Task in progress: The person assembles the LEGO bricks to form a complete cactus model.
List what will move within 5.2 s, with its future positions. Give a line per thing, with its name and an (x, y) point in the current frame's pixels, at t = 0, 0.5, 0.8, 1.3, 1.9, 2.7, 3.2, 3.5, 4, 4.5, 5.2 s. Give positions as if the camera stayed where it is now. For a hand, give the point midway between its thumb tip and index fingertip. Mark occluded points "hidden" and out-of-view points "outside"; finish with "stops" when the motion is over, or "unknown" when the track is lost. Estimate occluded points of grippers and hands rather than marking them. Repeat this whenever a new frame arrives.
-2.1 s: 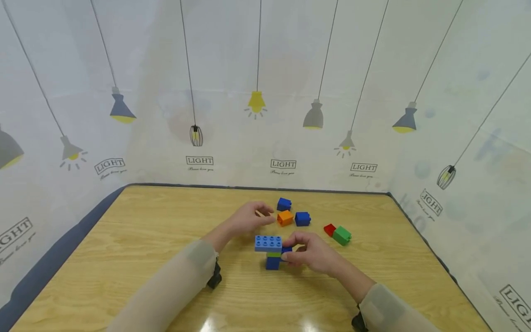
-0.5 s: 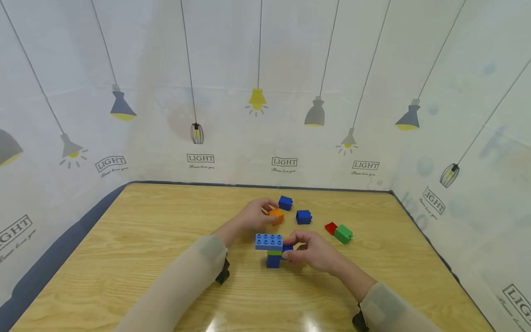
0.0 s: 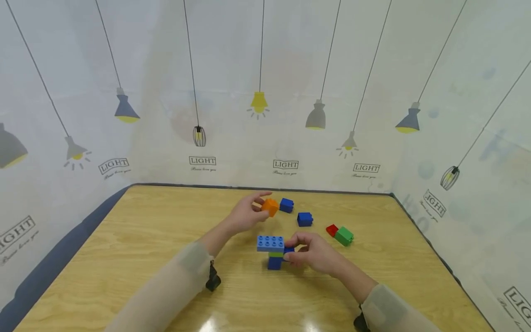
orange square brick: (270, 207) (269, 210) (265, 217) (257, 226) (258, 232) stops
left hand: (272, 202) (270, 206) (266, 213) (258, 222) (261, 228) (262, 229) stops

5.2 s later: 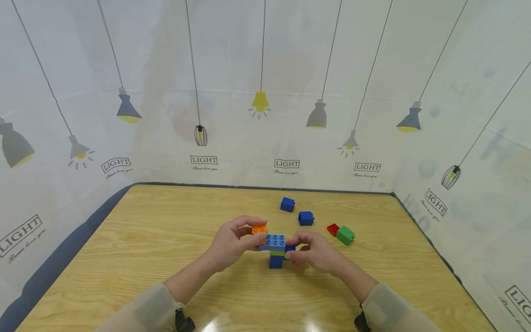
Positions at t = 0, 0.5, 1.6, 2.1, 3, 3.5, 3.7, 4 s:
right hand: (286, 246) (286, 246) (286, 246) (285, 246) (314, 233) (331, 222) stops

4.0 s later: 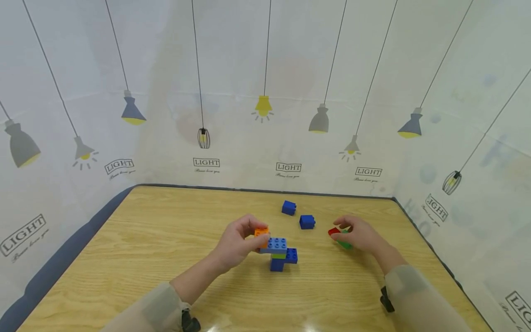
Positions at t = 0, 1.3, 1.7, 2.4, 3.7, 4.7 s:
flat red brick: (334, 232) (324, 227) (321, 232) (316, 239) (297, 251) (297, 251)
right hand: (330, 227) (316, 225) (314, 229) (314, 234) (294, 246) (291, 246)

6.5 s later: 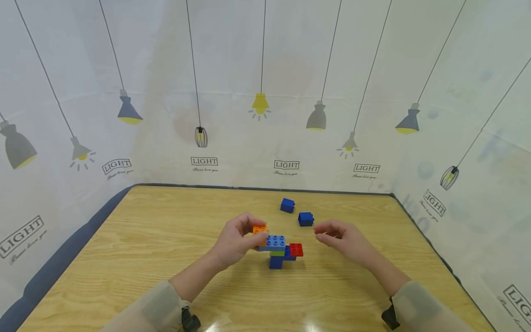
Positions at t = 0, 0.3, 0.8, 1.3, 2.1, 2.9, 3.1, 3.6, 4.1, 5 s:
green square brick: (344, 237) (344, 237) (344, 237) (344, 235) (344, 234) (335, 229) (327, 228) (310, 225) (296, 230) (299, 232)
right hand: (314, 231) (329, 223) (344, 222) (344, 231) (342, 232) (331, 225) (324, 224) (308, 221) (295, 223) (294, 227)

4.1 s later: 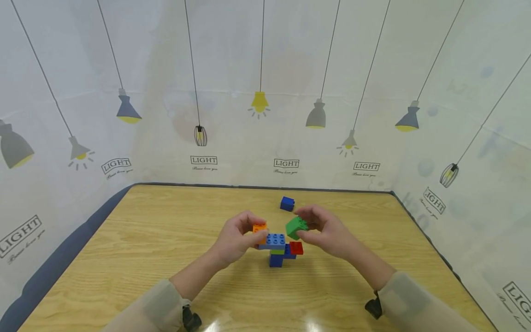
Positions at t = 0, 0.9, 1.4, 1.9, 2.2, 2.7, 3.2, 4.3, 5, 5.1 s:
green square brick: (296, 228) (299, 230) (304, 236) (304, 240) stops
right hand: (295, 222) (294, 225) (298, 230) (298, 234) (298, 235) (299, 235) (299, 234) (297, 231) (300, 228) (304, 226)

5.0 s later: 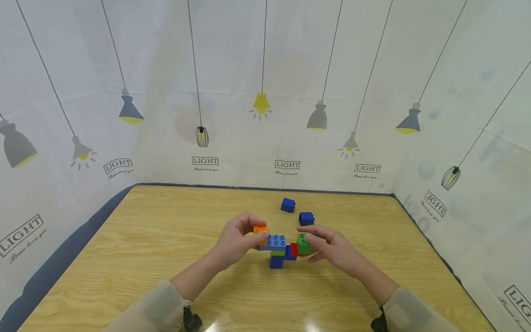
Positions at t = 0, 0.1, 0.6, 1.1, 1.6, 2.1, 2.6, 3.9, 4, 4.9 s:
dark blue square brick: (306, 219) (306, 219) (306, 219) (306, 219) (306, 219) (307, 219) (314, 217) (301, 220) (300, 222) (284, 229)
right hand: (301, 229) (305, 227) (316, 214) (312, 212) (307, 213) (308, 216) (315, 214) (300, 215) (298, 216) (282, 224)

